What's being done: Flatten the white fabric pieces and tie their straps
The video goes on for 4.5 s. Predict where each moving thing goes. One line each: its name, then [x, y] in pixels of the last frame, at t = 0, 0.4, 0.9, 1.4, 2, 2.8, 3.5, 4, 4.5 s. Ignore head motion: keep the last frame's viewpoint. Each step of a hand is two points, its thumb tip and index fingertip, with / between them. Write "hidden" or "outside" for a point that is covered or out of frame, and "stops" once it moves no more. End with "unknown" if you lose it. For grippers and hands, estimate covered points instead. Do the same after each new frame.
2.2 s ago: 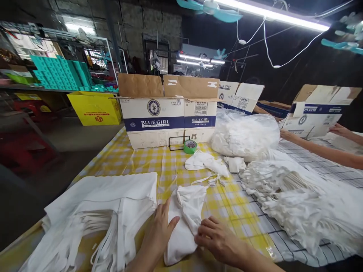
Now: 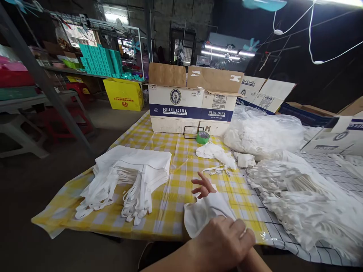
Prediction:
white camisole with straps: [209, 213] [230, 199] [261, 198] [215, 200] [216, 202] [216, 217] [252, 175] [238, 190] [244, 202]
left hand: [242, 239]/[252, 236] [217, 217]/[213, 203] [208, 197]/[207, 199] [182, 177]/[182, 172] [213, 218]/[224, 213] [210, 202]/[208, 197] [201, 159]/[199, 161] [196, 152]/[190, 155] [242, 181]/[238, 178]
right hand: [204, 183]/[199, 173] [226, 163]/[214, 163] [277, 148]/[281, 152] [224, 194]/[226, 198] [225, 201]/[215, 203] [235, 199]/[232, 199] [315, 164]/[311, 163] [323, 171]/[319, 172] [252, 166]/[248, 170]

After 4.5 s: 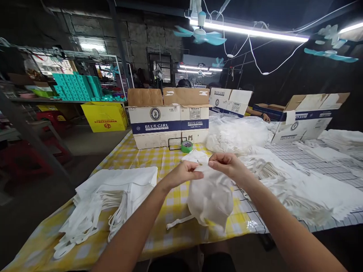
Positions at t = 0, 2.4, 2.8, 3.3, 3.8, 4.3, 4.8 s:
white camisole with straps: [210, 195] [214, 214] [199, 205] [199, 199] [200, 200] [195, 198] [199, 198]
left hand: [207, 178]/[208, 177] [159, 186]/[159, 184] [174, 187]/[178, 183] [183, 202]/[184, 188] [172, 185]/[169, 185] [173, 186]/[171, 180] [186, 198]/[185, 186]

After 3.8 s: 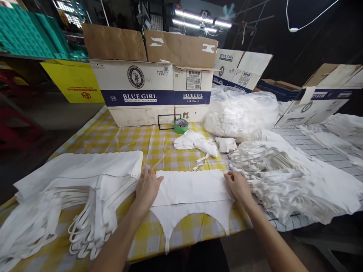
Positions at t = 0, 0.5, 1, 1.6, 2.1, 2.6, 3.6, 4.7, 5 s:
white camisole with straps: [193, 194] [187, 192] [193, 191] [185, 193] [185, 193] [185, 193] [192, 198] [192, 201] [191, 198]
left hand: [159, 175]/[155, 175] [159, 178]/[158, 170] [176, 191]/[176, 176] [223, 202]/[221, 185] [235, 222]/[240, 204] [224, 183]/[223, 173] [223, 193]/[220, 172] [246, 245]/[252, 264] [223, 213]/[224, 211]
right hand: [230, 176]/[229, 176] [218, 169]/[218, 165] [232, 194]/[229, 180] [220, 172]/[217, 163] [222, 171]/[218, 163] [233, 240]/[234, 233] outside [241, 235]/[231, 226] [236, 213]/[230, 209]

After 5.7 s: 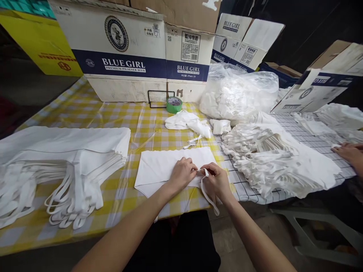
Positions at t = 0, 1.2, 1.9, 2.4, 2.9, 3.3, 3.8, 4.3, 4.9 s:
white camisole with straps: [175, 172] [176, 174] [177, 175] [175, 176] [176, 175] [178, 176] [175, 177] [172, 184] [161, 193]
left hand: [198, 171]/[198, 172] [197, 172]/[198, 173] [168, 178]/[176, 168] [166, 187]/[173, 174] [169, 188]/[177, 175] [156, 182]/[165, 171] [158, 187]/[167, 174] [151, 189]/[166, 179] outside
right hand: [206, 172]/[202, 172] [206, 175]/[202, 177] [213, 204]/[206, 202] [215, 211]/[215, 210] [223, 235]/[224, 223] [186, 235]/[187, 221] outside outside [178, 248]/[170, 248]

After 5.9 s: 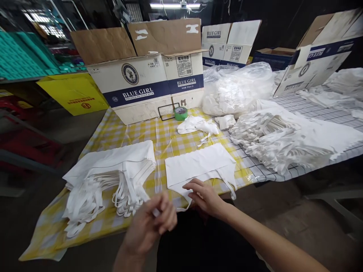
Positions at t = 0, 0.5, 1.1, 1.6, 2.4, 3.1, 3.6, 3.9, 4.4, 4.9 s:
left hand: [161, 196]/[162, 211] [200, 210]/[206, 223] [188, 175]/[190, 178] [187, 173]/[190, 175] [187, 173]/[189, 176] [186, 179]/[189, 177] [184, 181]/[191, 176] [180, 173]/[184, 167] [168, 166]/[165, 168] [170, 156]/[169, 154]
right hand: [190, 196]/[183, 190] [196, 202]/[192, 200] [195, 175]/[195, 175] [198, 176]/[191, 174] [198, 174]/[190, 174] [193, 189]/[192, 192] [205, 227]/[198, 229] [215, 225]/[201, 223] [219, 150]/[221, 149] [220, 141]/[221, 143]

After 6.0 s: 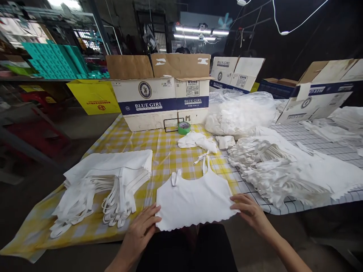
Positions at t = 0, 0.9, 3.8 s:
white camisole with straps: [196, 200] [193, 200] [131, 152]
crumpled white fabric piece: [197, 141] [197, 141] [183, 136]
left hand: [153, 224]/[160, 221] [153, 224]/[159, 224] [167, 162]/[162, 147]
right hand: [240, 209]/[232, 209] [239, 210]/[232, 210] [185, 123]/[184, 126]

